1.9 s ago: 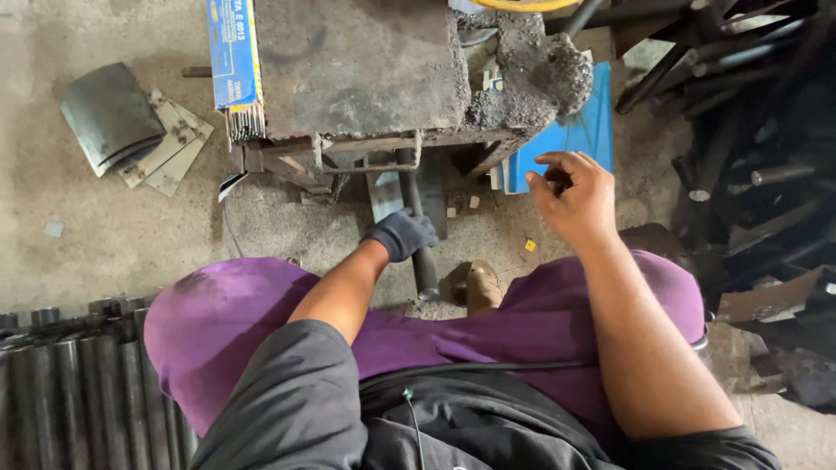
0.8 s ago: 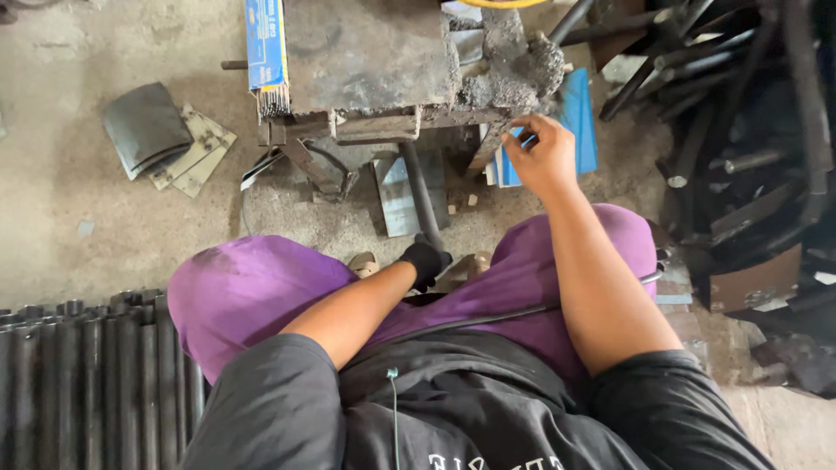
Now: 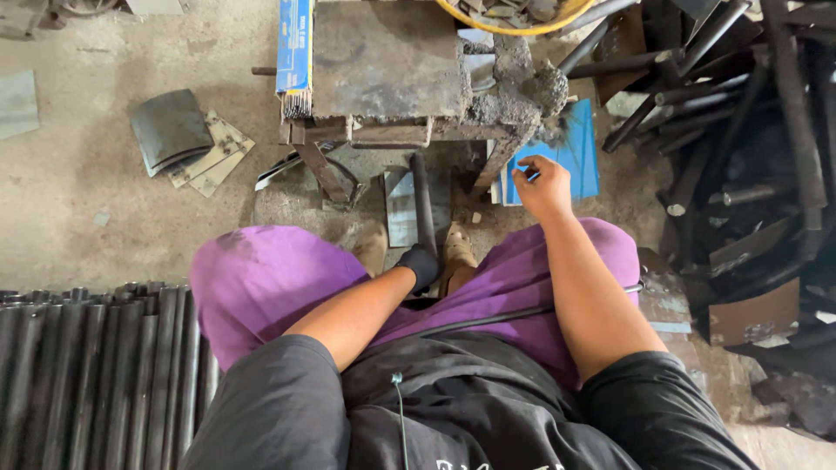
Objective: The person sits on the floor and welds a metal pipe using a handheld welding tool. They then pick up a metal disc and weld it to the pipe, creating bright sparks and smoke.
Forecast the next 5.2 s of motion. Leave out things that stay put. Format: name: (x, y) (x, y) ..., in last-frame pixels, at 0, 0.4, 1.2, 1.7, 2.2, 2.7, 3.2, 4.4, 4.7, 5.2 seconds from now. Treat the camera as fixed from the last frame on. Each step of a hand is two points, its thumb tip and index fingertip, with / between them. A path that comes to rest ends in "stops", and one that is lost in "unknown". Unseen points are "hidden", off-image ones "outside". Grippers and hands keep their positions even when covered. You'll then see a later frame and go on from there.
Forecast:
metal pipe with curved blade (hoe): (423, 206) (417, 204) (423, 187) (422, 196) (418, 197) (417, 192) (421, 196) (419, 203) stops
left hand: (442, 263)/(422, 257) (435, 266)/(425, 253) (451, 206)/(439, 214) (442, 234)/(425, 232) (445, 273)/(468, 256) (443, 285)/(471, 257) (444, 283)/(470, 257) (391, 216)/(360, 188) (385, 212)/(360, 192) (389, 226)/(369, 197)

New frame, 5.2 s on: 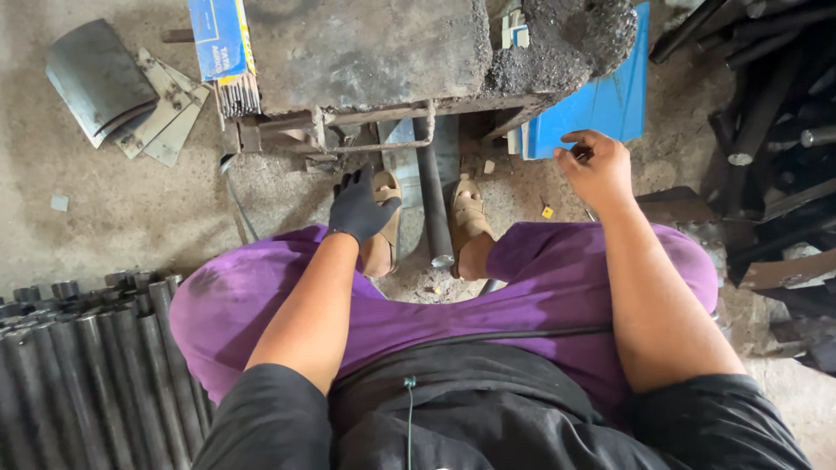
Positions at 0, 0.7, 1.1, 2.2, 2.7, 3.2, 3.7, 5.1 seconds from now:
metal pipe with curved blade (hoe): (431, 185) (442, 169) (435, 154) (398, 49) outside outside outside (414, 27)
small flat metal piece: hidden hidden hidden hidden hidden (646, 138) (638, 108) (497, 98)
left hand: (398, 203)/(371, 165) (445, 227)/(461, 214) (446, 206)/(454, 204) outside (458, 44)/outside (509, 139)/outside (345, 133)/(329, 146) (417, 154)/(425, 123)
right hand: (559, 153)/(566, 141) (578, 157)/(586, 142) (637, 162)/(644, 143) (680, 128)/(728, 104) (656, 132)/(701, 98) (629, 151)/(666, 114) (624, 126)/(637, 95) (543, 104)/(550, 94)

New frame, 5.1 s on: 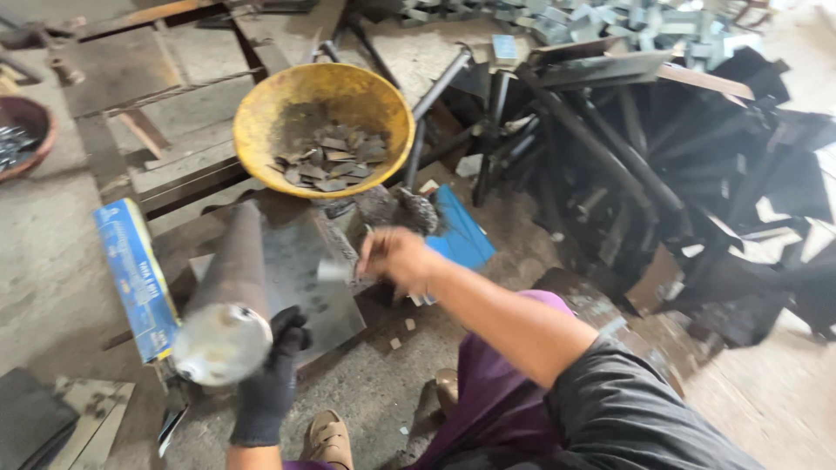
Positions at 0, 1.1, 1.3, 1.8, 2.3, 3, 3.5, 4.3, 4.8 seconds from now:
metal pipe with curved blade (hoe): (238, 268) (213, 265) stops
small flat metal piece: (334, 272) (307, 308) (307, 309) (298, 303) hidden hidden hidden hidden hidden
welding electrode holder with rod and cable: hidden hidden (572, 238) (507, 170) (417, 213) (387, 225) (363, 237) (356, 254) (355, 255)
left hand: (296, 334)/(294, 311) (316, 318)/(319, 315) (316, 320)/(318, 313) (306, 316)/(307, 315) (253, 240)/(246, 240) (250, 235)/(255, 234) (266, 239)/(267, 236) (258, 266)/(255, 260) (262, 239)/(254, 231)
right hand: (366, 260)/(366, 253) (560, 286)/(547, 295) (591, 242)/(592, 231) (529, 144)/(503, 155) (404, 212)/(412, 203) (370, 240)/(377, 227) (349, 240)/(353, 236) (341, 239)/(352, 244) (341, 241)/(351, 248)

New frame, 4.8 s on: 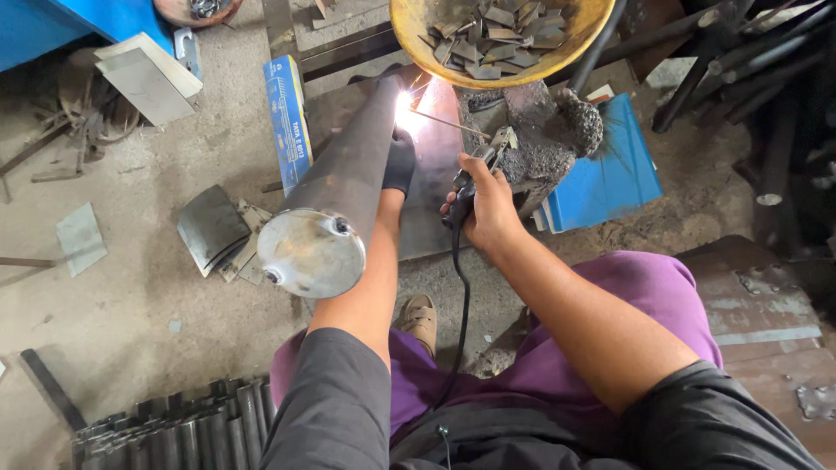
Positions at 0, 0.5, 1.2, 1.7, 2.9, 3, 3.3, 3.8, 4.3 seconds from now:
metal pipe with curved blade (hoe): (353, 157) (353, 157) (353, 157) (353, 157) (300, 158) (302, 157) stops
welding electrode holder with rod and cable: (475, 176) (474, 177) (489, 168) (528, 150) (453, 146) (451, 146) (469, 144) (463, 144) (461, 147)
left hand: (391, 132)/(386, 121) (395, 129)/(389, 124) (399, 128)/(385, 116) (390, 141)/(372, 124) (367, 141)/(351, 109) (369, 141)/(348, 108) (366, 144)/(344, 111) (373, 136)/(350, 107) (373, 129)/(347, 103)
right hand: (464, 158)/(474, 167) (464, 157)/(474, 167) (476, 155)/(489, 161) (516, 137)/(524, 144) (425, 181)/(463, 119) (424, 180)/(465, 120) (438, 167)/(468, 126) (435, 174)/(464, 126) (433, 179)/(456, 131)

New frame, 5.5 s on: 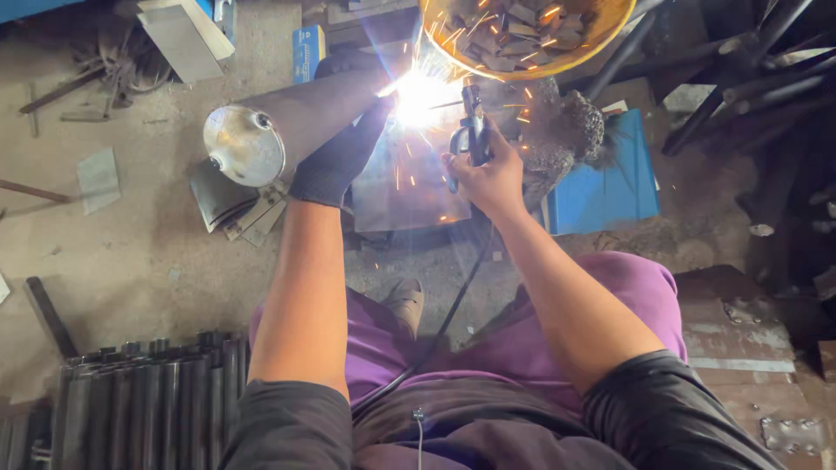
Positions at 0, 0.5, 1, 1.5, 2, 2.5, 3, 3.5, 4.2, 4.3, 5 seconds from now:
metal pipe with curved blade (hoe): (327, 107) (326, 109) (329, 106) (333, 103) (332, 105) (331, 106) (335, 106) (347, 91) (505, 33) (520, 29) (534, 29)
welding electrode holder with rod and cable: (475, 131) (475, 129) (473, 129) (472, 129) (471, 129) (471, 128) (471, 129) (503, 107) (419, 169) (413, 168) (408, 154)
left hand: (388, 102)/(374, 80) (391, 101)/(373, 75) (389, 101)/(375, 82) (392, 100)/(375, 82) (395, 104)/(374, 82) (396, 102)/(377, 81) (396, 101)/(376, 79) (384, 102)/(368, 73) (395, 189)/(395, 206) (398, 189)/(397, 208) (412, 194)/(406, 204)
right hand: (448, 156)/(468, 122) (449, 156)/(472, 116) (448, 156)/(473, 115) (445, 154)/(468, 115) (443, 158)/(467, 115) (443, 157)/(464, 121) (442, 159)/(463, 123) (470, 124)/(505, 87) (433, 188)/(421, 152) (425, 185)/(413, 152) (424, 177)/(415, 151)

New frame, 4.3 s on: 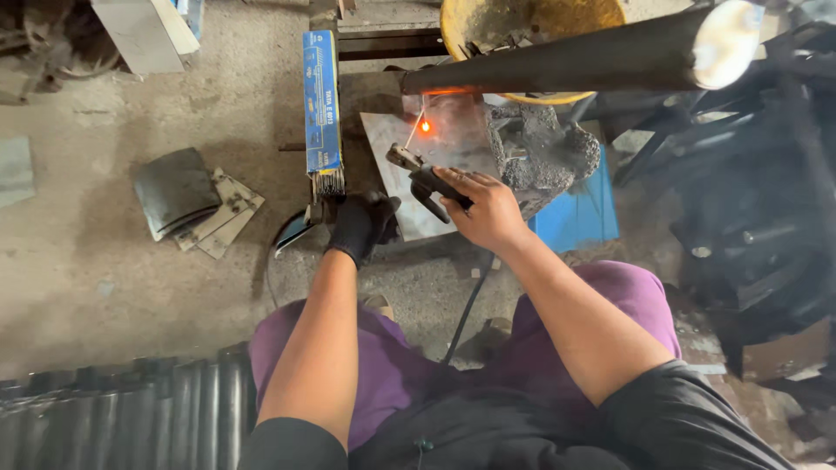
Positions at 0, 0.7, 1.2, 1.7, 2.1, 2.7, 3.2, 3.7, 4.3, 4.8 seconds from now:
metal pipe with curved blade (hoe): (536, 69) (561, 73) (546, 68) (544, 68) (542, 69) (540, 67) (548, 67) (545, 68) (539, 67) (537, 69)
welding electrode holder with rod and cable: (435, 181) (425, 167) stops
left hand: (398, 200)/(392, 219) (418, 207)/(407, 217) (417, 205)/(412, 213) (418, 205)/(412, 214) (423, 202)/(415, 216) (417, 196)/(413, 219) (420, 196)/(408, 223) (419, 196)/(409, 218) (419, 197)/(406, 222) (419, 197)/(404, 223)

